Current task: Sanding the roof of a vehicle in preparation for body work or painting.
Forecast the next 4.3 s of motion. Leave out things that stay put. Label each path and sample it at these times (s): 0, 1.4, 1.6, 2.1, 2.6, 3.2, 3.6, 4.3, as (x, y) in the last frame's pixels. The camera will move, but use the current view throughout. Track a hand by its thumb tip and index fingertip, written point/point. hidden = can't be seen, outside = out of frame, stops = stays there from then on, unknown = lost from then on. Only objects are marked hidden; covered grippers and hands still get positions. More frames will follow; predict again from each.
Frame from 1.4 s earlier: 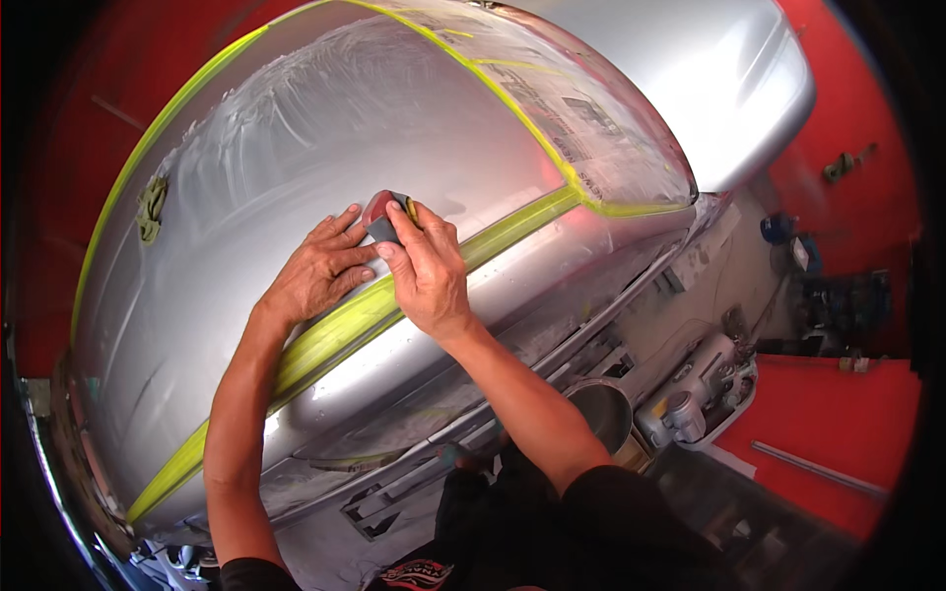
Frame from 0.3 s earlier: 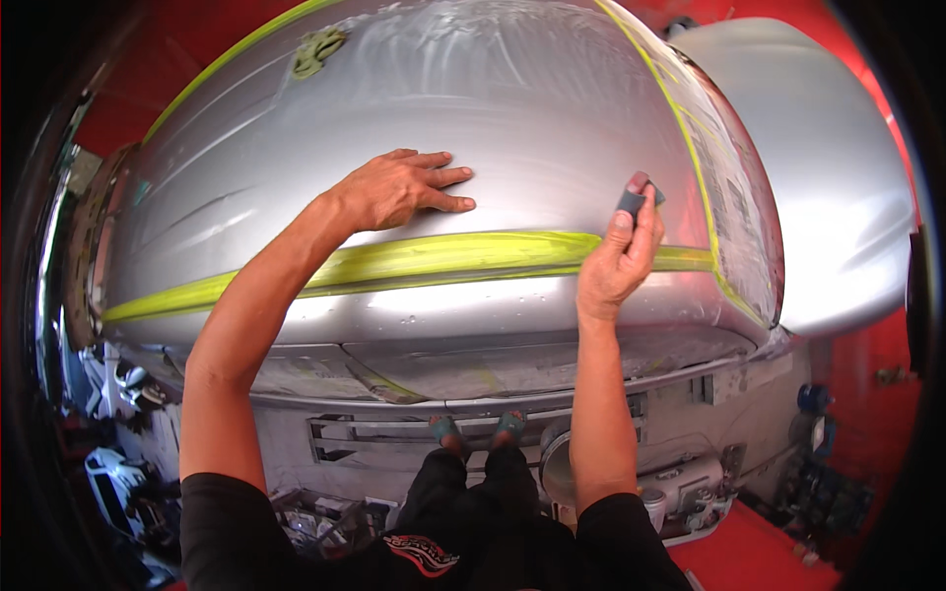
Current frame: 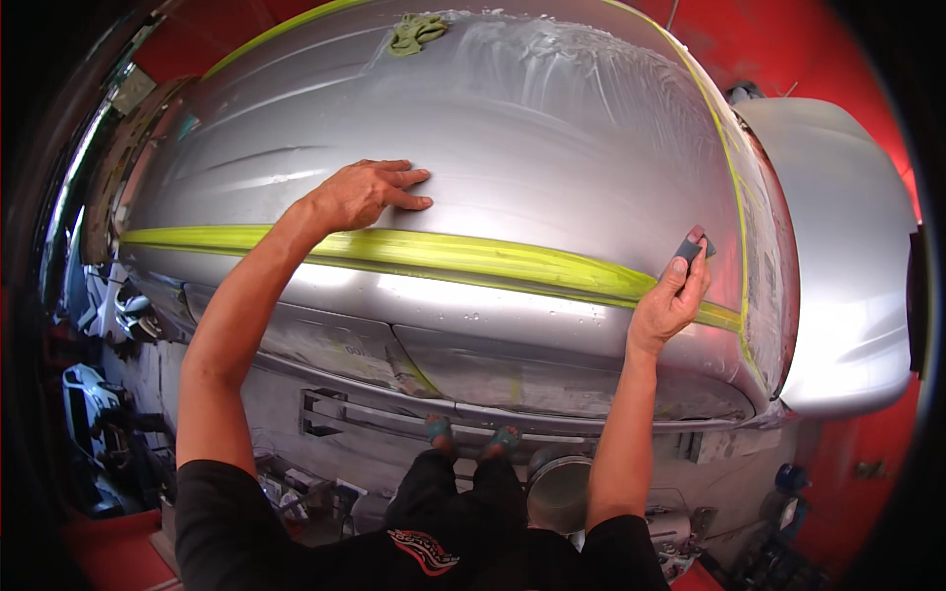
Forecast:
gray sandpaper with yellow backing: (692, 250) (465, 161) (467, 159) (375, 156) (212, 260) (277, 165) (278, 164) (340, 186)
red sanding block: (695, 236) (458, 170) (451, 166) (471, 158) (471, 167) (609, 471) (582, 513) hidden
left hand: (376, 194)/(422, 201) (448, 156)/(464, 162) (429, 159)/(453, 161) (350, 166)/(369, 157) (196, 269)/(207, 262) (260, 167)/(271, 163) (269, 164)/(271, 162) (315, 188)/(324, 183)
right hand: (679, 258)/(700, 242) (457, 211)/(457, 154) (458, 208)/(462, 153) (503, 169)/(485, 161) (488, 179)/(488, 158) (602, 489)/(605, 480) (584, 522)/(591, 530) (368, 291)/(354, 231)

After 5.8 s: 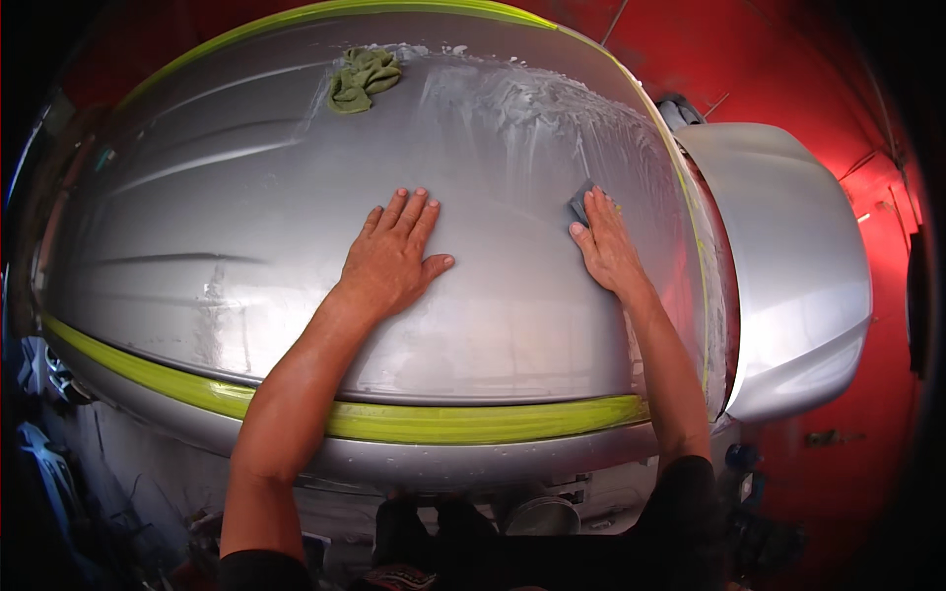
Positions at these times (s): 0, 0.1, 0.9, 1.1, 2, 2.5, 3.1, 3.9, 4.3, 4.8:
gray sandpaper with yellow backing: (585, 202) (572, 168) (580, 276) (611, 341) (589, 359) (600, 355) stops
olive green cloth: (364, 78) (364, 78) (364, 78) (364, 78) (428, 62) (665, 203) (365, 105) (631, 232) (511, 201) (219, 214)
left hand: (449, 256)/(428, 202) (447, 259)/(426, 203) (418, 232)/(404, 191) unknown
right hand: (575, 225)/(592, 195) (558, 181)/(575, 157) (568, 321)/(579, 278) (578, 392)/(602, 349) (557, 403)/(586, 362) (560, 403)/(585, 361) (583, 389)/(596, 355) (587, 382)/(597, 351) (594, 379)/(609, 342) (594, 379)/(609, 342)

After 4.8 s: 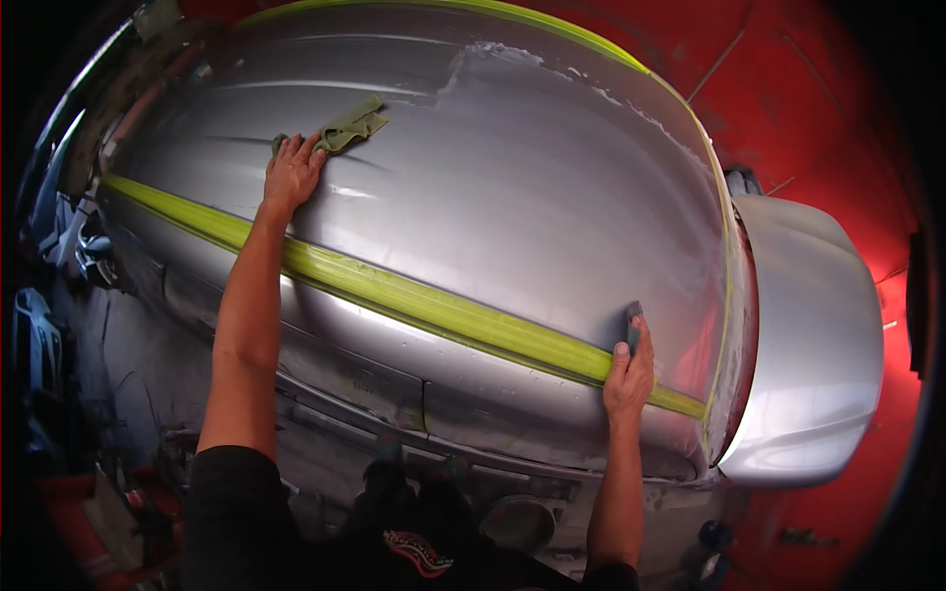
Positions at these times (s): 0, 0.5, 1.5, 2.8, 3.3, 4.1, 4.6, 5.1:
gray sandpaper with yellow backing: (634, 324) (573, 279) hidden (365, 177) (368, 177) (319, 173) (313, 171) (339, 158)
olive green cloth: (340, 130) (265, 151) (248, 156) (236, 162) (239, 160) (241, 159) stops
left hand: (322, 152)/(315, 134) (244, 173)/(243, 183) (243, 171)/(243, 187) (222, 174)/(221, 188) stops
right hand: (623, 343)/(640, 320) (570, 309)/(581, 275) unknown

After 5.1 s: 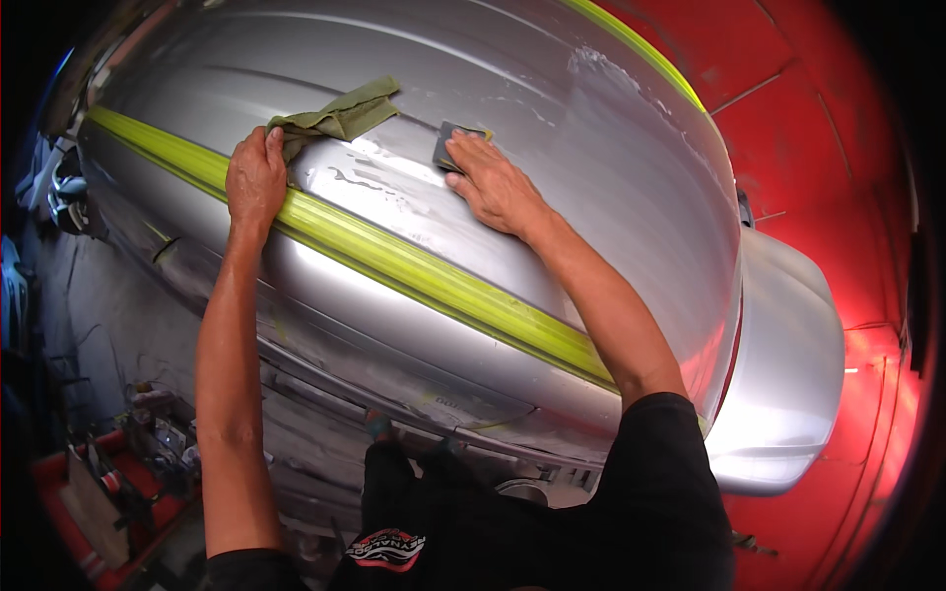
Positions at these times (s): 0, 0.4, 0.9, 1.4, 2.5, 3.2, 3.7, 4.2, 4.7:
gray sandpaper with yellow backing: (457, 146) (481, 146) (423, 118) (403, 122) (462, 148) (453, 157) (386, 146) (379, 154) (384, 171)
right hand: (458, 184)/(457, 145) (481, 178)/(478, 140) (425, 145)/(419, 112) (405, 149)/(404, 118) (468, 167)/(465, 147) (453, 194)/(447, 151) (388, 184)/(383, 140) (387, 197)/(379, 152) (390, 217)/(381, 169)

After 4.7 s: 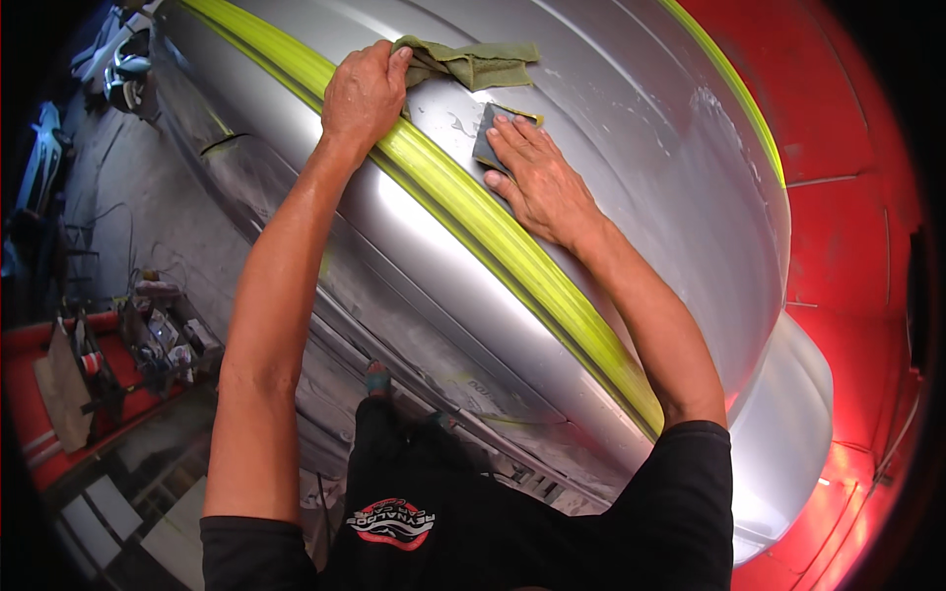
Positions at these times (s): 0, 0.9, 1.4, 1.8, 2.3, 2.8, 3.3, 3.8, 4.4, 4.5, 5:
gray sandpaper with yellow backing: (503, 136) (496, 137) (520, 151) (532, 163) (599, 233) (585, 209) (590, 189) (592, 244) (577, 213) (541, 177) (525, 156)
olive green cloth: (467, 64) (467, 64) (465, 64) (464, 63) (464, 62) (464, 63) (461, 61) (444, 60) (456, 64) stops
left hand: (409, 51)/(389, 67) (409, 51)/(385, 67) (406, 50)/(384, 68) (404, 50)/(384, 68) (404, 47)/(381, 65) (404, 47)/(381, 64) (400, 46)/(381, 63) (386, 45)/(363, 60) (395, 49)/(371, 67) stops
right hand: (494, 185)/(498, 133) (500, 189)/(506, 147) (528, 206)/(527, 165) (525, 207)/(525, 164) (582, 272)/(589, 223) (575, 255)/(571, 201) (592, 221)/(579, 187) (596, 300)/(575, 277) (570, 283)/(549, 252) (531, 244)/(510, 211) (521, 222)/(498, 194)

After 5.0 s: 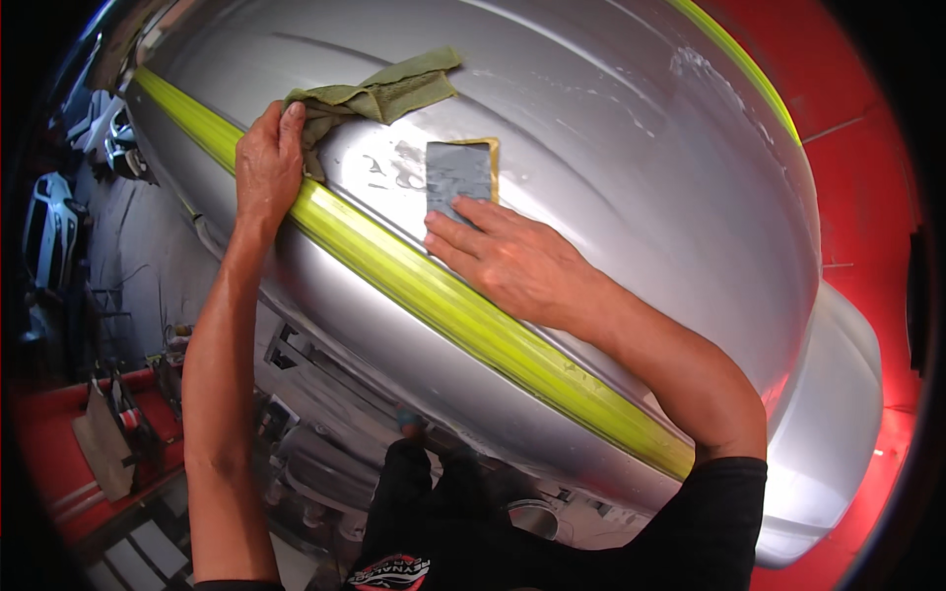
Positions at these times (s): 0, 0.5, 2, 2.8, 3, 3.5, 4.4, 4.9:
gray sandpaper with yellow backing: (461, 183) (577, 322) (634, 331) (572, 352) (584, 357) (538, 307) (487, 252) (467, 247)
olive green cloth: (371, 98) (360, 96) (344, 91) (357, 97) (360, 99) (378, 95) stops
left hand: (300, 103)/(291, 127) (288, 104)/(279, 123) (265, 107)/(254, 111) (287, 105)/(275, 124) (288, 104)/(279, 122) (304, 105)/(293, 127) stops
right hand: (470, 263)/(439, 236) (582, 332)/(596, 321) (635, 360)/(647, 316) (579, 362)/(585, 351) (583, 368)/(596, 362) (529, 320)/(550, 315) (486, 268)/(503, 264) (457, 260)/(471, 254)

